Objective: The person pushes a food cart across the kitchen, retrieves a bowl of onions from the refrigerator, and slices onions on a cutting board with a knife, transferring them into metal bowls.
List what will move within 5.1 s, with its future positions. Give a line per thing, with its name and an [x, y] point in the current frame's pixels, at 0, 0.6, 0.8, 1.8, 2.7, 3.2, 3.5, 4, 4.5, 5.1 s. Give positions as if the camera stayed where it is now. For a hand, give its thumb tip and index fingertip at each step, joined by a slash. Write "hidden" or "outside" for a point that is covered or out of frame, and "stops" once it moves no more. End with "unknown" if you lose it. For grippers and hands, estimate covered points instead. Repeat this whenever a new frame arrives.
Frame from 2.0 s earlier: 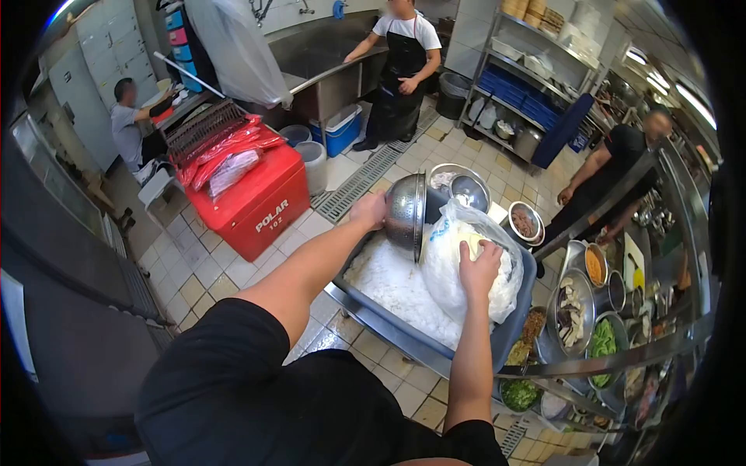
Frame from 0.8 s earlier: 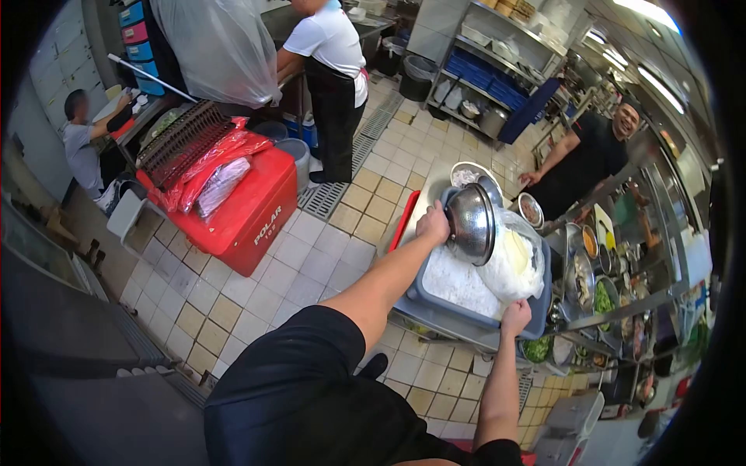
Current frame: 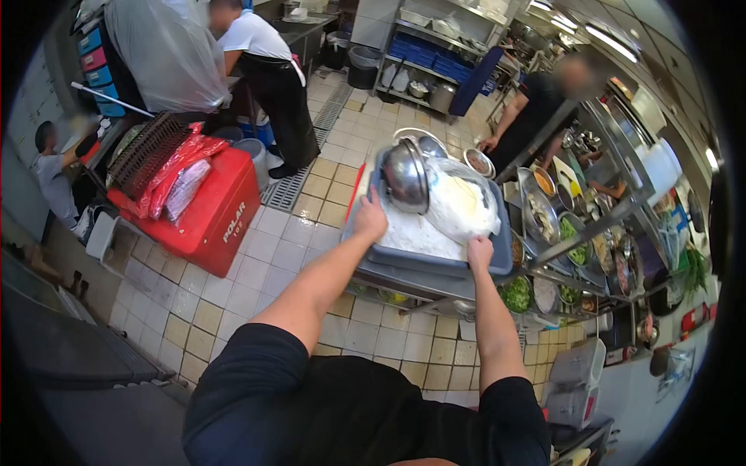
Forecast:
gray plastic tub of white food: [436, 221] [423, 218] [420, 219] [418, 216] [406, 199] [401, 200] [407, 201] [422, 195] [429, 185] [429, 185]
perforated steel bowl: [406, 176] [413, 179] [415, 182] [416, 181] [414, 182] [419, 184] [422, 188] [416, 192] [416, 192] hidden
left hand: [375, 213]/[369, 185] [375, 216]/[363, 195] [370, 230]/[364, 206] [380, 230]/[365, 207] [368, 212]/[354, 198] [381, 220]/[362, 208] [383, 218]/[367, 205] [374, 227]/[372, 211] [362, 268]/[357, 240] [398, 352]/[395, 349]
right hand: [475, 241]/[473, 239] [492, 257]/[489, 256] [491, 255]/[489, 254] [492, 256]/[491, 252] [489, 264]/[488, 260] [489, 259]/[488, 255] [501, 259]/[500, 257] outside outside outside

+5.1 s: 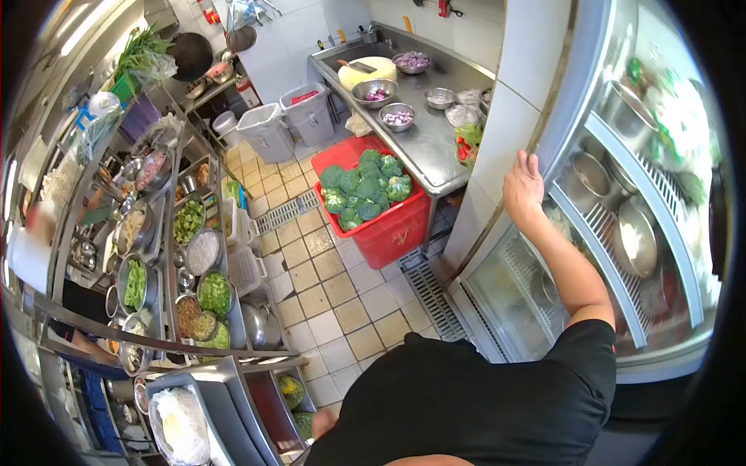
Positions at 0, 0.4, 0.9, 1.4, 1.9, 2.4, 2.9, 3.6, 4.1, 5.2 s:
glass refrigerator door: [612, 216] [607, 239] [600, 390] outside outside [565, 463] [410, 297] [340, 150] [340, 150] hidden
small steel bowl for onion rings: hidden hidden hidden hidden [611, 179] [529, 238] [333, 179] [276, 165] [255, 120] [292, 78]
left hand: [324, 403]/[324, 406] [316, 334]/[318, 337] [312, 286]/[308, 280] [612, 198]/[613, 157] [627, 196]/[621, 175] [485, 251]/[492, 238] [306, 196]/[306, 187] [257, 179]/[258, 171] [244, 134]/[243, 129] [280, 87]/[281, 82]
right hand: [515, 184]/[519, 172] [504, 191]/[518, 185] [440, 414]/[524, 430] unknown

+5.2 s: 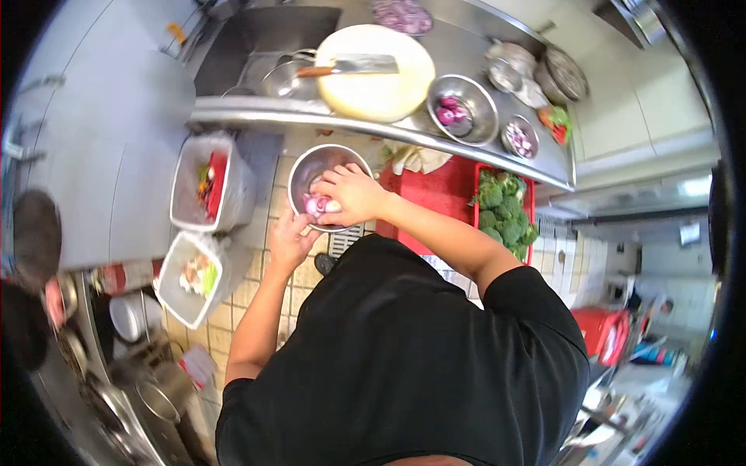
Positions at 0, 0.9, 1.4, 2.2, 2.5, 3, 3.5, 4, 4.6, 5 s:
small steel bowl for onion rings: [330, 188] [448, 111] [441, 126] [480, 78] [492, 69] [448, 123] [445, 117] stops
large steel bowl with peeled onions: [463, 110] [479, 82] stops
cleaver with wooden handle: [357, 65] [357, 65] [357, 65] [365, 55] [379, 60] [362, 68] [364, 67] [363, 68] [369, 64] [361, 88]
small peeled red onion: hidden hidden hidden hidden hidden hidden hidden hidden [476, 91] [490, 74]
left hand: [319, 229]/[313, 220] [432, 127]/[430, 118] [383, 82]/[383, 65] [410, 72]/[412, 59] [379, 56]/[375, 45] [345, 79]/[348, 59] [342, 75]/[350, 58] [337, 77]/[348, 60] [345, 66]/[350, 59] [339, 85]/[335, 84]
right hand: [326, 222]/[317, 191] [482, 104]/[479, 97] [453, 136]/[456, 139] [495, 88]/[497, 70] [501, 90]/[493, 66] [470, 133]/[471, 123] [419, 116]/[437, 114] [426, 116]/[428, 118] [466, 90]/[481, 91] [482, 70]/[490, 72]

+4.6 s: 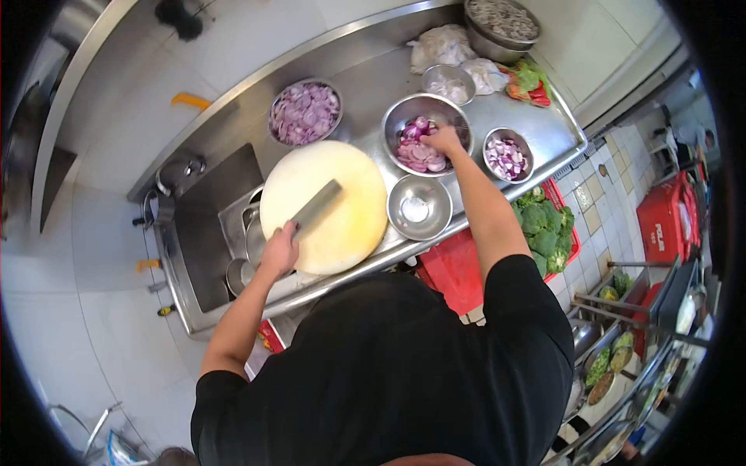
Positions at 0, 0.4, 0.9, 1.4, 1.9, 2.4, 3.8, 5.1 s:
cleaver with wooden handle: [314, 207] [324, 242] [302, 255] [289, 243] [297, 248] [295, 249] [295, 248] [300, 231]
small peeled red onion: [431, 130] [434, 118] [342, 216] [312, 244] [314, 243] [312, 245] [308, 246] [324, 233]
left hand: [295, 241]/[293, 226] [304, 267]/[301, 262] [283, 278]/[282, 273] [272, 279]/[269, 272] [276, 288]/[272, 282] [274, 280]/[269, 275] [272, 281]/[266, 275] [279, 256]/[277, 249]
right hand: [421, 141]/[436, 124] [423, 124]/[432, 112] [333, 227]/[345, 198] [310, 250]/[311, 237] [312, 248]/[312, 238] [310, 249]/[309, 240] [311, 246]/[312, 240] [321, 234]/[326, 223]

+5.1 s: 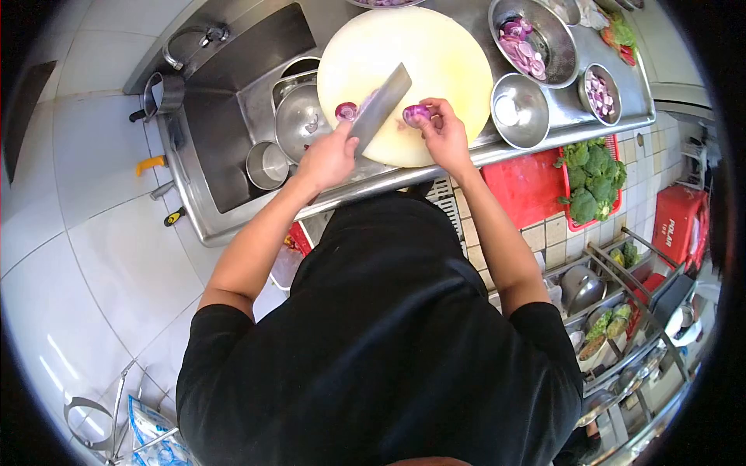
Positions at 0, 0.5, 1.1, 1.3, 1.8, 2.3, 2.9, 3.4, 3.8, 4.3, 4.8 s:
cleaver with wooden handle: [379, 110] [392, 118] [393, 115] [391, 119] [395, 116] [386, 130] [388, 124] [404, 109] [392, 130] [381, 109] [349, 132]
small peeled red onion: [416, 115] [423, 118] [408, 116] [405, 118] [408, 117] [406, 116] [406, 118] [410, 117] [408, 117] [421, 126] [378, 103]
left hand: [352, 139]/[346, 130] [369, 152]/[360, 146] [363, 156]/[356, 151] [361, 164]/[354, 157] [366, 158]/[358, 152] [357, 169]/[350, 162] [356, 169]/[347, 160] [376, 151]/[367, 144] [372, 166]/[362, 158] [344, 159]/[348, 138] [328, 165]/[346, 140]
right hand: [414, 117]/[419, 104] [411, 123]/[419, 106] [405, 125]/[412, 111] [405, 124]/[411, 111] [404, 124]/[412, 112] [404, 125]/[412, 111] [405, 125]/[412, 111] [405, 124]/[414, 110] [406, 127]/[415, 111] [446, 137]/[463, 120] [367, 115]/[382, 97]

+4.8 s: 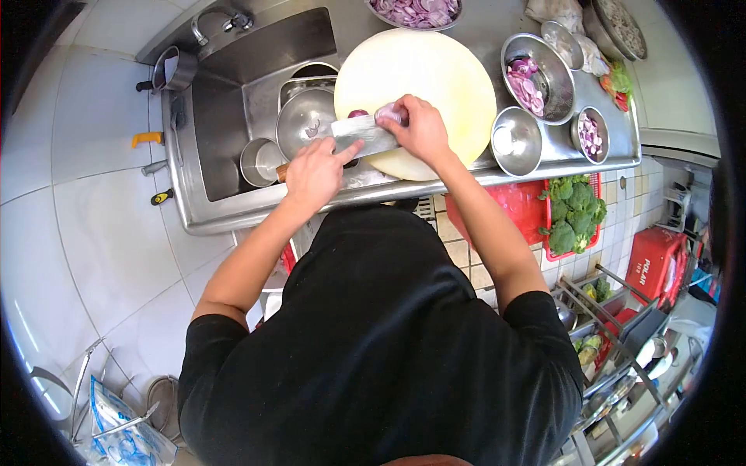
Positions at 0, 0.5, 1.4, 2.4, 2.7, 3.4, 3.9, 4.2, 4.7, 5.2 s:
cleaver with wooden handle: [362, 136] [372, 153] [381, 168] [390, 170] [396, 166] [394, 167] [404, 164] stops
small peeled red onion: [390, 115] [430, 157] [429, 156] [425, 160] [427, 159] [425, 160] stops
left hand: [337, 165]/[359, 143] [352, 176]/[356, 178] [364, 187]/[369, 190] [371, 188]/[374, 194] [377, 183]/[379, 190] [374, 185]/[374, 195] [383, 181]/[381, 192] [392, 183]/[391, 193] [397, 183]/[395, 191] [388, 179]/[389, 189]
right hand: [381, 124]/[398, 110] [430, 169]/[427, 147] [426, 170]/[435, 148] [416, 182]/[419, 151] [425, 190]/[430, 156] [427, 190]/[428, 158] [430, 194]/[430, 164] [432, 192]/[431, 163] [433, 192]/[429, 166] [434, 171]/[434, 168]

